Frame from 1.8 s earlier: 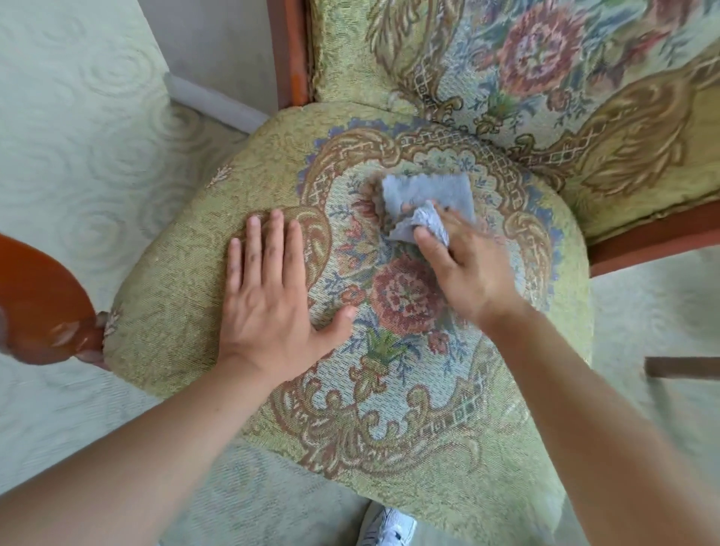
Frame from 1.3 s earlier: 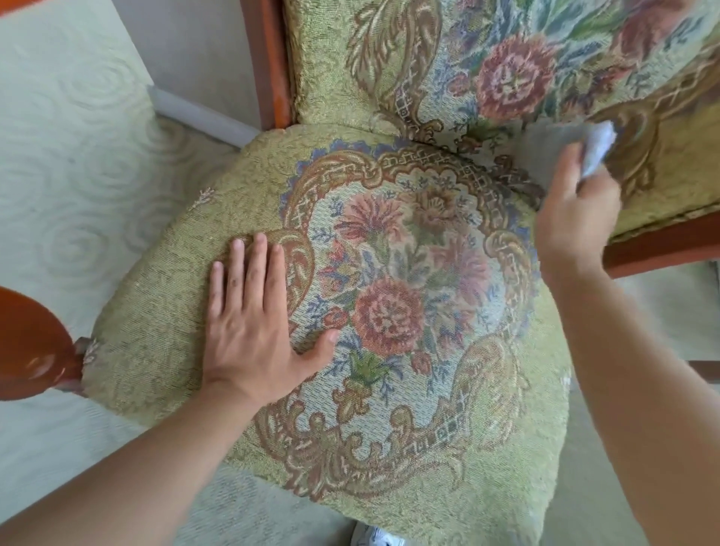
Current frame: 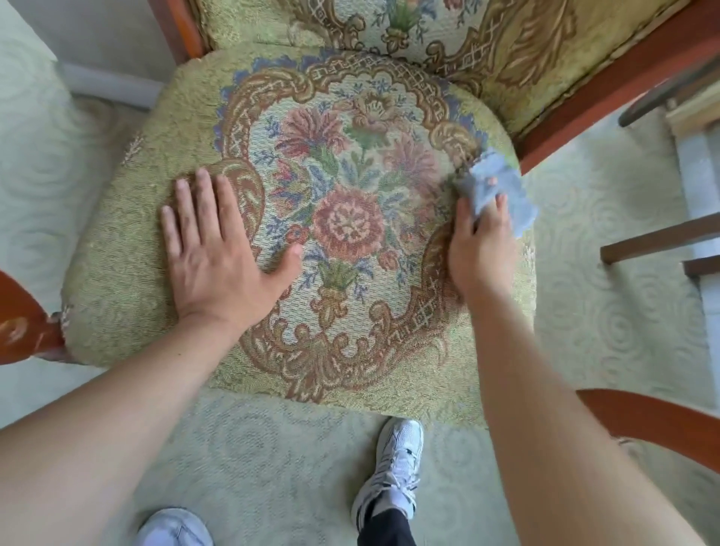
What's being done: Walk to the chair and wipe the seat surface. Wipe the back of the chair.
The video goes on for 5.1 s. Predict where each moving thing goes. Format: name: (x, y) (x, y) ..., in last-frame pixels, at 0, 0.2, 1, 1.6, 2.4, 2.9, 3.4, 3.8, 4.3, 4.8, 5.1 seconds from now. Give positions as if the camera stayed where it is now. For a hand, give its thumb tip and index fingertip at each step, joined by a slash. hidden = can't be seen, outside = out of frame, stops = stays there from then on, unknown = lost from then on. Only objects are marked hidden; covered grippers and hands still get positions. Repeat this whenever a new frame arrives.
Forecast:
small grey cleaning rag: (495, 191) (452, 215) outside hidden hidden hidden hidden hidden hidden hidden hidden
left hand: (291, 241)/(212, 176) (292, 242)/(211, 177) outside unknown
right hand: (474, 193)/(477, 195) (411, 227)/(423, 198) outside unknown

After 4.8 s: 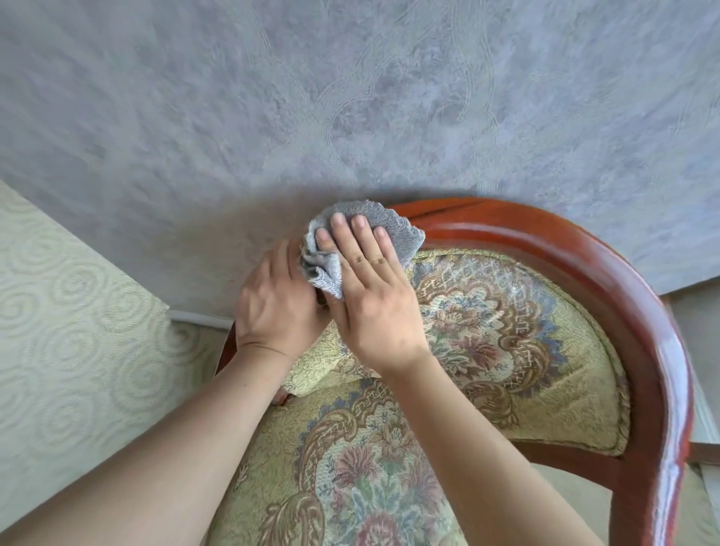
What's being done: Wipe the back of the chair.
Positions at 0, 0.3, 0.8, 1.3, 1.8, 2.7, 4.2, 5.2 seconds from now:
small grey cleaning rag: (360, 242) (402, 230) (605, 258) (547, 245) (337, 253) (599, 264) (586, 259) (697, 375)
left hand: (326, 271)/(301, 247) (359, 293)/(299, 228) (360, 294)/(296, 227) (360, 301)/(297, 223) (297, 284)/(276, 271) (323, 299)/(268, 273) (468, 247)/(415, 196) (430, 315)/(387, 191)
right hand: (332, 279)/(332, 230) (382, 265)/(383, 213) (581, 270)/(610, 237) (503, 251)/(530, 215) (296, 279)/(300, 241) (574, 268)/(609, 240) (547, 284)/(579, 242) outside/(652, 372)

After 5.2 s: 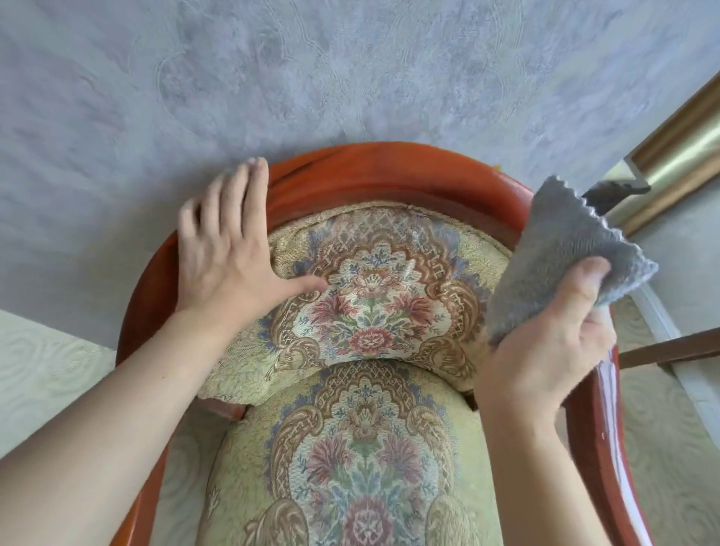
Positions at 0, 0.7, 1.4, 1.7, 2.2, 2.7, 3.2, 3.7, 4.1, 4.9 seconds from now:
small grey cleaning rag: (562, 257) (391, 243) (384, 272) (397, 253) (346, 252) (292, 273) (308, 264) (276, 283) (465, 258) (468, 266)
left hand: (334, 277)/(249, 159) (324, 261)/(256, 157) (322, 279)/(248, 163) (288, 303)/(204, 202) (267, 261)/(214, 198) (244, 255)/(208, 201) (264, 306)/(184, 228) (252, 291)/(165, 231) (273, 321)/(167, 230) (338, 250)/(233, 159)
right hand: (595, 260)/(525, 266) (359, 246)/(383, 218) (411, 250)/(377, 283) (377, 257)/(361, 265) (302, 260)/(317, 227) (266, 290)/(252, 277) (274, 285)/(282, 258) (252, 295)/(246, 306) (482, 255)/(446, 244) (482, 258)/(431, 265)

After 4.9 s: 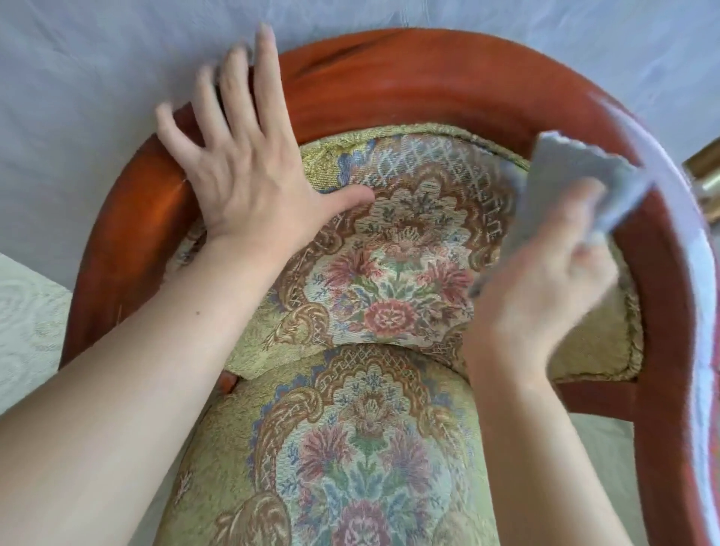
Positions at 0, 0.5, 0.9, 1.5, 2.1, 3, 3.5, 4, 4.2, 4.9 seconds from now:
small grey cleaning rag: (568, 197) (459, 209) (471, 197) (452, 218) (544, 202) (477, 151) (417, 274) (424, 209) (398, 271) (392, 273)
left hand: (372, 185)/(252, 28) (362, 184)/(250, 39) (363, 186)/(253, 42) (360, 186)/(253, 58) (366, 185)/(251, 49) (363, 182)/(252, 50) (363, 184)/(253, 50) (363, 181)/(253, 49) (362, 183)/(252, 50) (362, 181)/(254, 57)
right hand: (592, 186)/(510, 196) (493, 186)/(427, 218) (419, 211)/(432, 184) (412, 226)/(430, 203) (572, 201)/(496, 203) (434, 170)/(438, 164) (407, 292)/(394, 288) (389, 234)/(411, 200) (382, 289)/(371, 286) (368, 284)/(364, 275)

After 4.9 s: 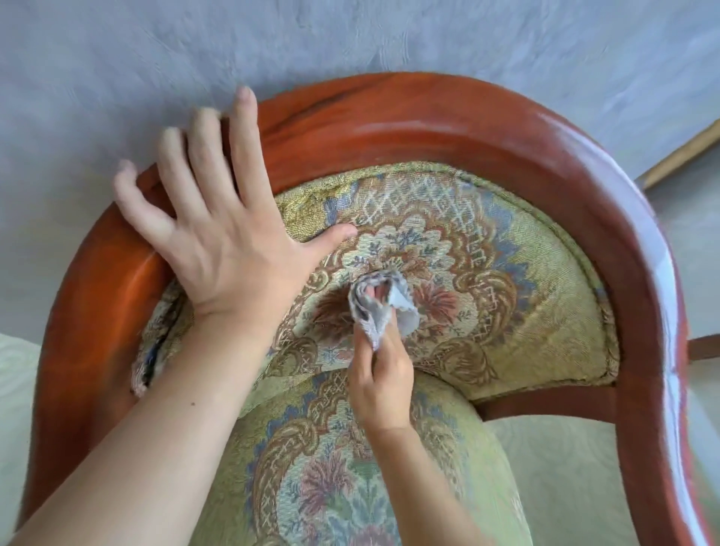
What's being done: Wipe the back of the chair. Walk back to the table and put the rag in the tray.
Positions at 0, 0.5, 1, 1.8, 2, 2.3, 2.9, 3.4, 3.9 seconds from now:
small grey cleaning rag: (382, 304) (374, 289) (394, 274) hidden hidden hidden hidden hidden outside
right hand: (361, 320)/(354, 307) (344, 296)/(369, 278) (373, 301)/(389, 250) unknown

